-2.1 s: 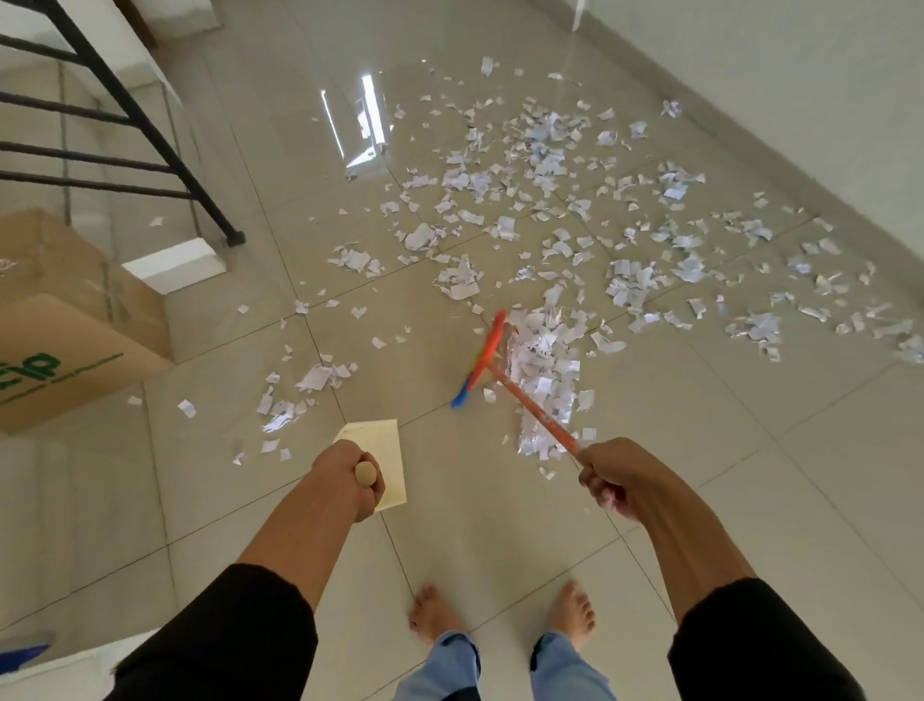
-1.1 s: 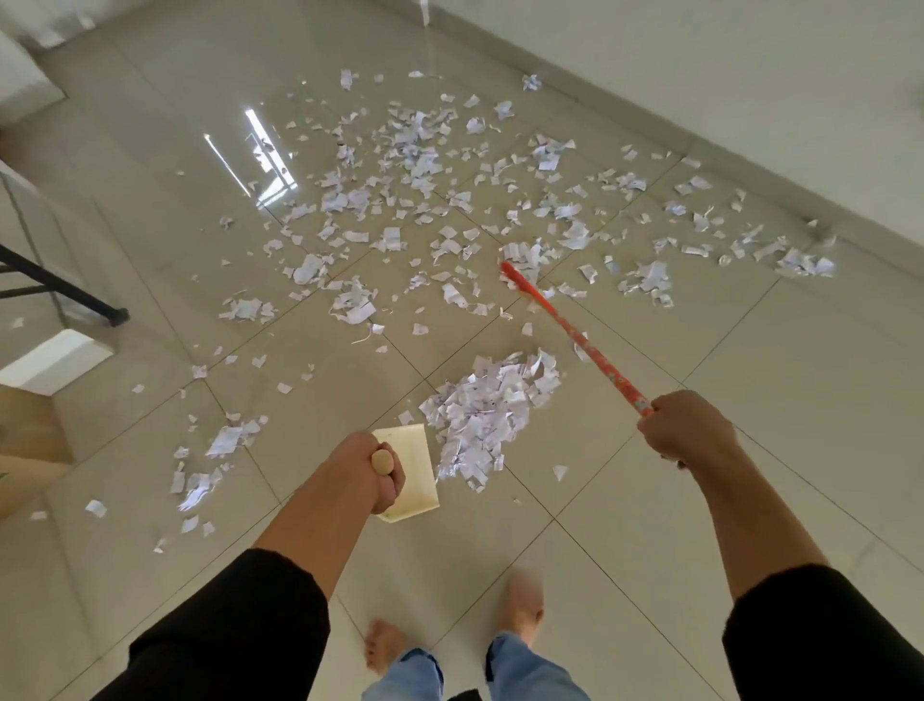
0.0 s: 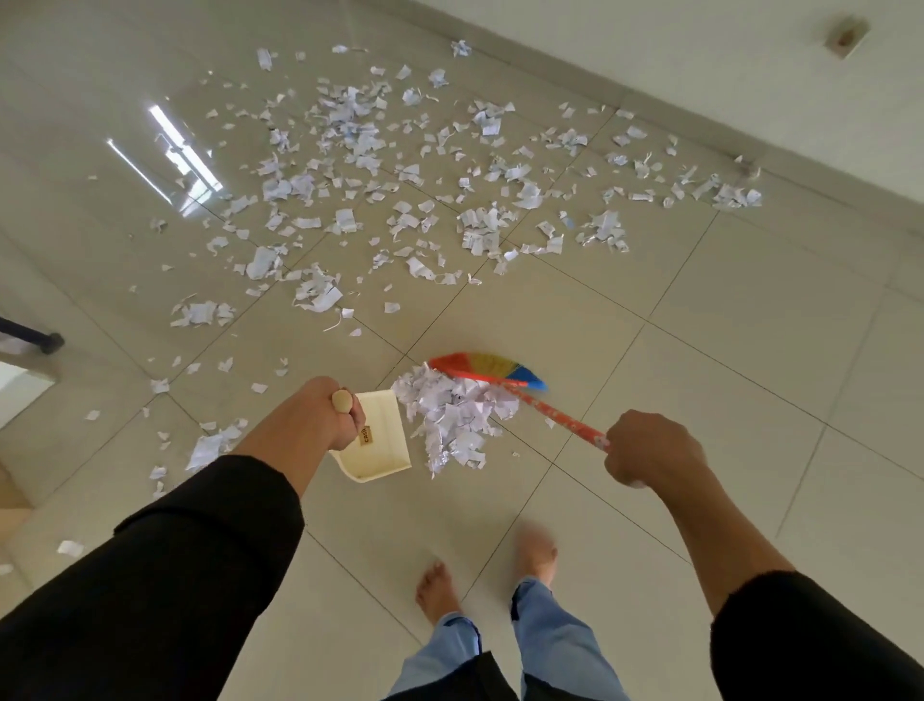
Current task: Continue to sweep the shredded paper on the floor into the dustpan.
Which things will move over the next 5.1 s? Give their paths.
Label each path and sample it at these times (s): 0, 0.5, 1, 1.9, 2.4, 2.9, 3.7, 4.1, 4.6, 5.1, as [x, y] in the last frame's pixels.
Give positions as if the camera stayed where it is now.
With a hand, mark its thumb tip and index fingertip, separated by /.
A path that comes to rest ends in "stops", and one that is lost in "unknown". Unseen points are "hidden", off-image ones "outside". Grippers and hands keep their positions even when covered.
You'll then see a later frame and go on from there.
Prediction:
orange broom with multicolored bristles: [508, 386] [542, 443] [426, 491] [281, 448] [249, 482] [427, 574] [466, 591] [330, 621] [271, 643] [228, 648]
heap of shredded white paper: [453, 412] [431, 441] [395, 487] [246, 511] hidden hidden [309, 608] [252, 641] [219, 637] [189, 656]
right hand: [623, 452]/[623, 449] [591, 572]/[594, 576] [519, 605]/[516, 607] [372, 612]/[365, 612] [309, 534]/[289, 523] [527, 663]/[515, 658] outside outside outside outside

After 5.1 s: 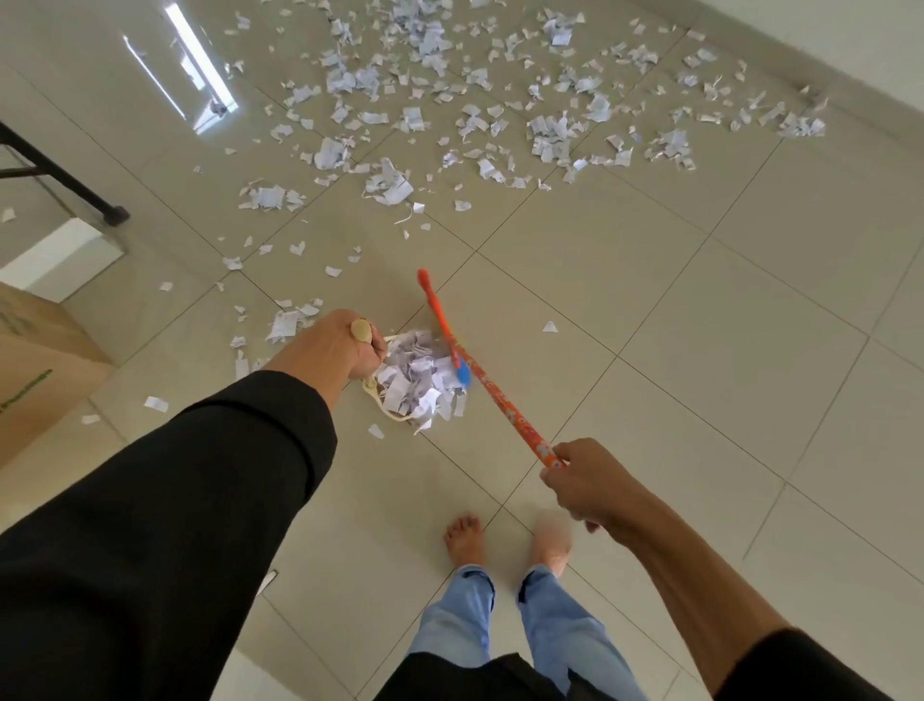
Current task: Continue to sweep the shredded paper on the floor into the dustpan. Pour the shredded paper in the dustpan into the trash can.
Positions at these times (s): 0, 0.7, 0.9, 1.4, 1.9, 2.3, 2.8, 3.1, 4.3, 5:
orange broom with multicolored bristles: [468, 360] [514, 232] [650, 137] outside outside outside outside outside hidden hidden
cream long-handled dustpan: hidden [442, 295] [518, 216] outside outside outside outside outside hidden hidden
heap of shredded white paper: [419, 377] [452, 288] [534, 201] outside outside outside outside outside hidden hidden
right hand: [548, 471]/[548, 481] [632, 362]/[626, 374] [714, 307]/[704, 310] outside outside outside outside outside unknown

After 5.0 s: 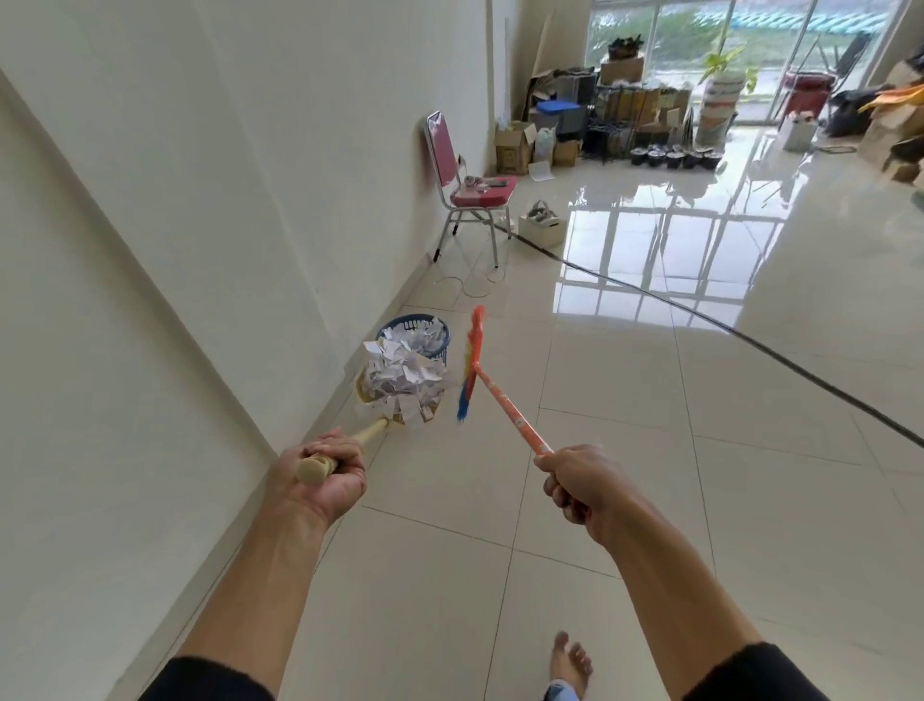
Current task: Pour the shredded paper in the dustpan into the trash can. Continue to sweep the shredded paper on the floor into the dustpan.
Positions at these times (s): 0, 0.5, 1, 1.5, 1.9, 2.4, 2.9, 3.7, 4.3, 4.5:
orange broom with multicolored bristles: [482, 376] [486, 239] [481, 212] [488, 219] [501, 201] [499, 224] [504, 226] [506, 222] [517, 196] [513, 177]
cream long-handled dustpan: [399, 384] [426, 252] [434, 252] [452, 257] [464, 243] [458, 253] [462, 239] [463, 211] [468, 221] [462, 208]
heap of shredded white paper: [404, 376] [411, 294] [424, 302] [436, 302] [439, 294] [437, 302] stops
left hand: [339, 444]/[325, 435] [407, 294]/[403, 288] [444, 307]/[442, 301] [475, 308]/[476, 303] [484, 284]/[480, 288] [479, 293]/[463, 297] [486, 281]/[468, 283] [484, 258]/[476, 260] [483, 251]/[483, 253] [474, 241]/[478, 237]
right hand: [541, 463]/[542, 471] [529, 285]/[530, 292] [531, 255]/[527, 259] [549, 253]/[544, 257] [555, 239]/[549, 240] [548, 263]/[543, 264] [549, 261]/[545, 263] [551, 258]/[548, 260] [570, 225]/[567, 229] [569, 209]/[566, 213]

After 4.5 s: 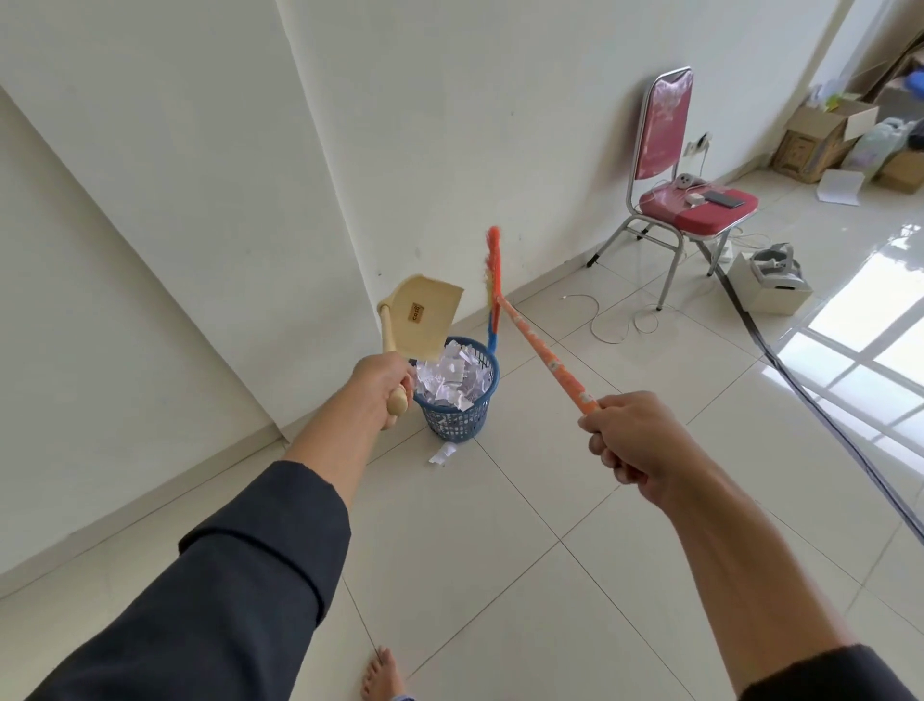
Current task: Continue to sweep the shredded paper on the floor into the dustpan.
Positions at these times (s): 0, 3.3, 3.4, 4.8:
orange broom with multicolored bristles: [510, 311] [503, 581] [486, 575] outside
single white paper scrap: [442, 454] [483, 591] [460, 615] outside
right hand: [589, 428]/[580, 430] [620, 667]/[623, 683] [604, 665]/[604, 677] outside

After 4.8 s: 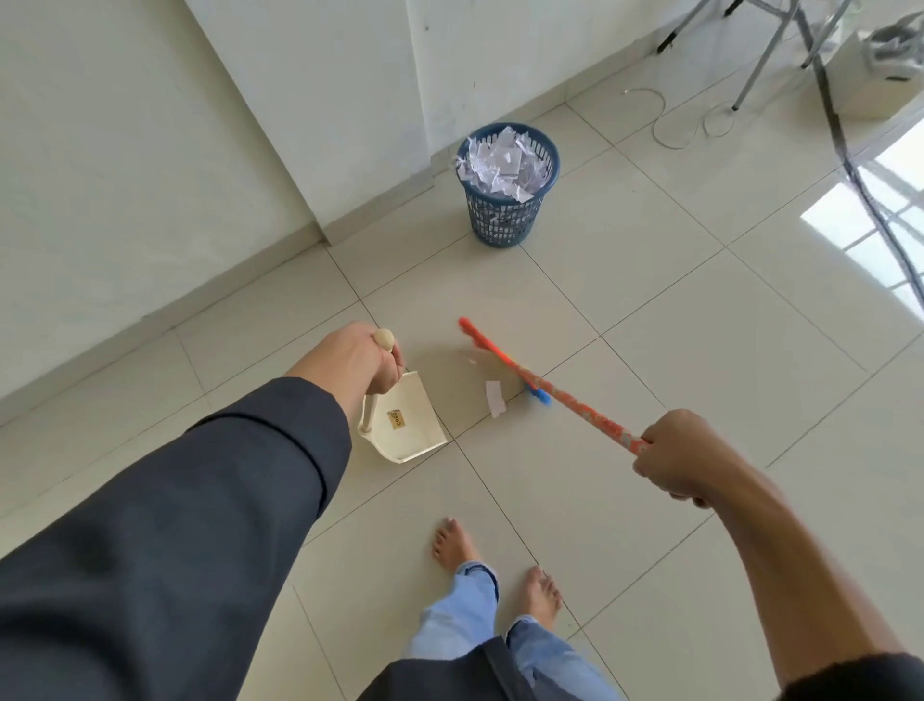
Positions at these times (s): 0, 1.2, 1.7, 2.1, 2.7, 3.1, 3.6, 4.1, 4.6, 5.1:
orange broom with multicolored bristles: [531, 379] [504, 400] [471, 364] [507, 204] outside outside outside [334, 167] outside outside
cream long-handled dustpan: hidden hidden hidden [435, 331] outside outside outside [250, 215] outside outside
single white paper scrap: [495, 397] hidden hidden [437, 349] hidden hidden hidden hidden hidden hidden
right hand: [655, 461]/[655, 470] [639, 510]/[620, 502] [588, 467]/[576, 468] [614, 338]/[604, 340] [675, 112]/[665, 111] [733, 97]/[727, 100] [758, 42]/[743, 45] [434, 227]/[427, 233] outside outside

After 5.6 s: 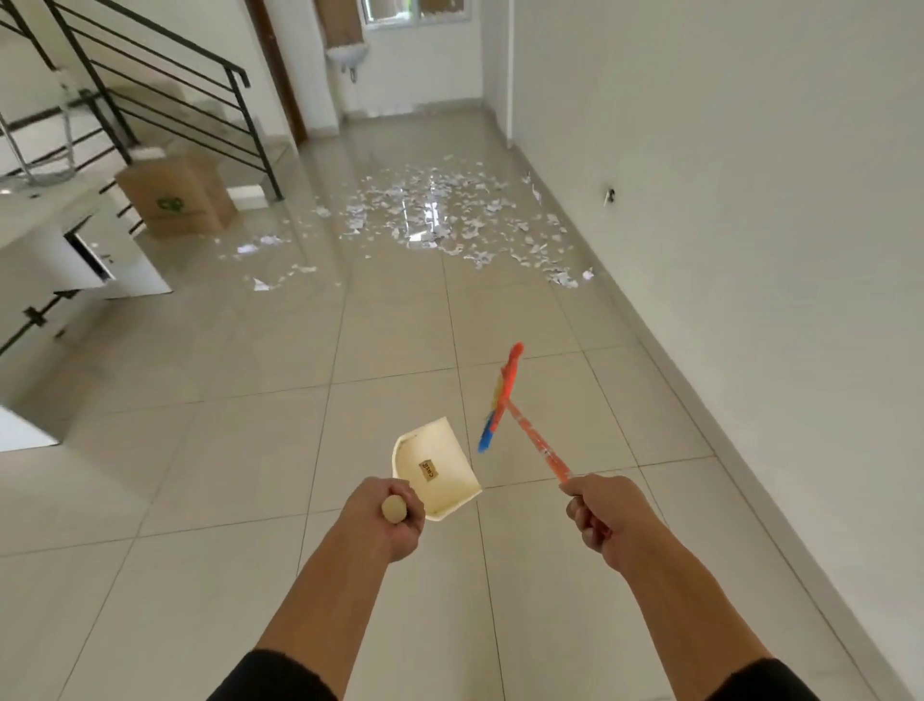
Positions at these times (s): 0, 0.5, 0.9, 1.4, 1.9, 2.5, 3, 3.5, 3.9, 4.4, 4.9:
orange broom with multicolored bristles: [511, 408] [522, 230] [528, 176] [565, 181] [529, 147] [534, 151] [528, 155] [497, 129] [525, 138] [536, 127] [517, 126]
cream long-handled dustpan: [432, 470] [478, 244] [495, 187] [508, 154] [499, 137] [495, 123] [483, 121] [466, 116] [488, 109] [494, 105] [470, 108]
loose cluster of white paper shreds: [560, 276] [560, 276] [560, 276] [560, 276] [519, 150] [485, 157] [476, 265] stops
left hand: [415, 494]/[412, 480] [457, 256]/[456, 250] [479, 193]/[477, 189] [493, 160]/[493, 155] [494, 143]/[494, 140] [486, 126]/[486, 125] [477, 124]/[478, 121] [465, 118]/[466, 118] [479, 112]/[479, 111] [486, 108]/[486, 106] [463, 111]/[463, 109]
right hand: [565, 496]/[562, 499] [555, 271]/[552, 276] [557, 208]/[554, 209] [568, 190]/[566, 194] [550, 161]/[547, 159] [543, 159]/[541, 160] [517, 164]/[519, 171] [503, 150]/[501, 151] [531, 144]/[529, 144] [534, 139]/[534, 140] [511, 142]/[511, 144]

